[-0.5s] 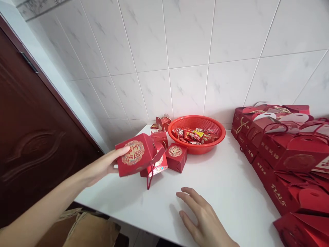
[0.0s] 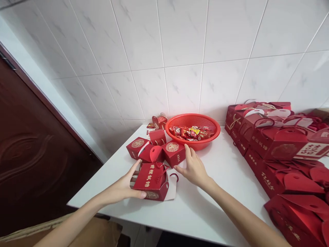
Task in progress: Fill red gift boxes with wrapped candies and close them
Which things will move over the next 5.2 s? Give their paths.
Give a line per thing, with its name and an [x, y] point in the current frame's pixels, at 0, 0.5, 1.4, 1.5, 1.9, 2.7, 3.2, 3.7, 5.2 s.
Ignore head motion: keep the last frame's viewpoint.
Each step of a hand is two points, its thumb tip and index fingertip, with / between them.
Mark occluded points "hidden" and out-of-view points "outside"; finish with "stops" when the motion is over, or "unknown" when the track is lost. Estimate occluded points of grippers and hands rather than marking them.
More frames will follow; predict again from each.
red cube gift box with gold emblem: [174, 153] [164, 149] [177, 154] [183, 161] [187, 163] [198, 163] [204, 163] [200, 164] [200, 162]
red gift box with red cord handles: [152, 181] [147, 166] [151, 164] [155, 162] [165, 153] stops
left hand: [146, 191]/[140, 157] [142, 177]/[142, 153] [143, 168]/[145, 152] [144, 162]/[144, 151] [190, 154]/[192, 155] [184, 164]/[189, 165] [190, 161]/[199, 154] [190, 164]/[193, 158] [196, 123]/[191, 125]
right hand: [176, 166]/[184, 144] [170, 158]/[172, 151] [188, 160]/[186, 166] [197, 159]/[194, 166] [199, 163]/[203, 169] [202, 152]/[202, 157] [206, 169]/[205, 147] [204, 170]/[205, 148] [218, 147]/[216, 142]

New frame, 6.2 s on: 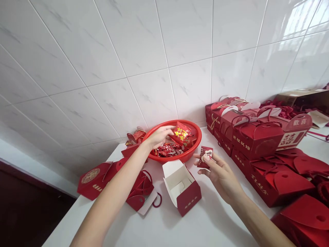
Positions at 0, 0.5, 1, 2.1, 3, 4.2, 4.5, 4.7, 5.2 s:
red cube gift box with gold emblem: [182, 189] [182, 189] [182, 189] [182, 189] [180, 197] [181, 192] [182, 193] [186, 200] [188, 200]
left hand: [174, 135]/[179, 131] [172, 140]/[178, 138] [165, 149]/[170, 141] [172, 130]/[173, 131] [167, 197]/[170, 186] [165, 199]/[176, 180] [167, 202]/[177, 184] [169, 206]/[181, 191] [184, 228]/[190, 205]
right hand: [205, 155]/[199, 155] [209, 152]/[205, 151] [208, 153]/[201, 148] [208, 154]/[204, 142] [173, 183]/[169, 183] [191, 186]/[205, 193] [195, 202]/[201, 194] [191, 188]/[188, 165] [189, 187]/[193, 180]

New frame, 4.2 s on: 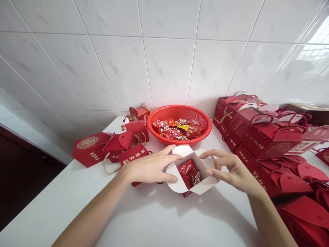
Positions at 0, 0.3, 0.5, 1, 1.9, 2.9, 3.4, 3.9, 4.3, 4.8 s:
red cube gift box with gold emblem: [189, 174] [191, 176] [195, 182] [196, 183] [190, 175] [250, 201] [301, 166] [288, 171] stops
red gift box with red cord handles: [134, 160] [134, 160] [134, 160] [134, 160] [134, 160] [134, 160] [134, 160] [134, 160] [138, 172] [152, 167]
left hand: [176, 178]/[185, 162] [179, 182]/[187, 166] [182, 186]/[192, 174] [199, 208]/[201, 187] [191, 166]/[180, 164] [199, 162]/[202, 163] [172, 142]/[173, 145] [148, 149]/[151, 141] [141, 175]/[145, 148] [154, 161]/[158, 157]
right hand: [207, 171]/[219, 180] [210, 186]/[213, 179] [205, 173]/[202, 151] [202, 171]/[205, 166] [197, 174]/[192, 153] [260, 207]/[256, 171] [306, 161]/[307, 148] [290, 193]/[296, 171] [176, 193]/[169, 184] [167, 195]/[153, 184]

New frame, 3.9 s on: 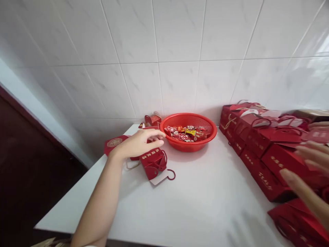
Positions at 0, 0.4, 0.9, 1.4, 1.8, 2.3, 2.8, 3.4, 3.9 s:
red gift box with red cord handles: [154, 163] [153, 166] [165, 164] [172, 166] [173, 164] [176, 173] [181, 169] [180, 171] [180, 175]
left hand: [163, 144]/[165, 141] [156, 168]/[158, 148] [166, 158]/[169, 156] [170, 162]/[169, 164] [168, 153]/[162, 158] [167, 142]/[170, 140] [171, 165]/[179, 164] [173, 169]/[185, 161] [170, 176]/[182, 150]
right hand: [271, 176]/[276, 159] [184, 182]/[179, 175] [176, 188]/[165, 179] [175, 186]/[170, 173] [188, 170]/[186, 168] [197, 166]/[193, 165] [202, 160]/[199, 160] [193, 161]/[193, 158] [188, 183]/[188, 153]

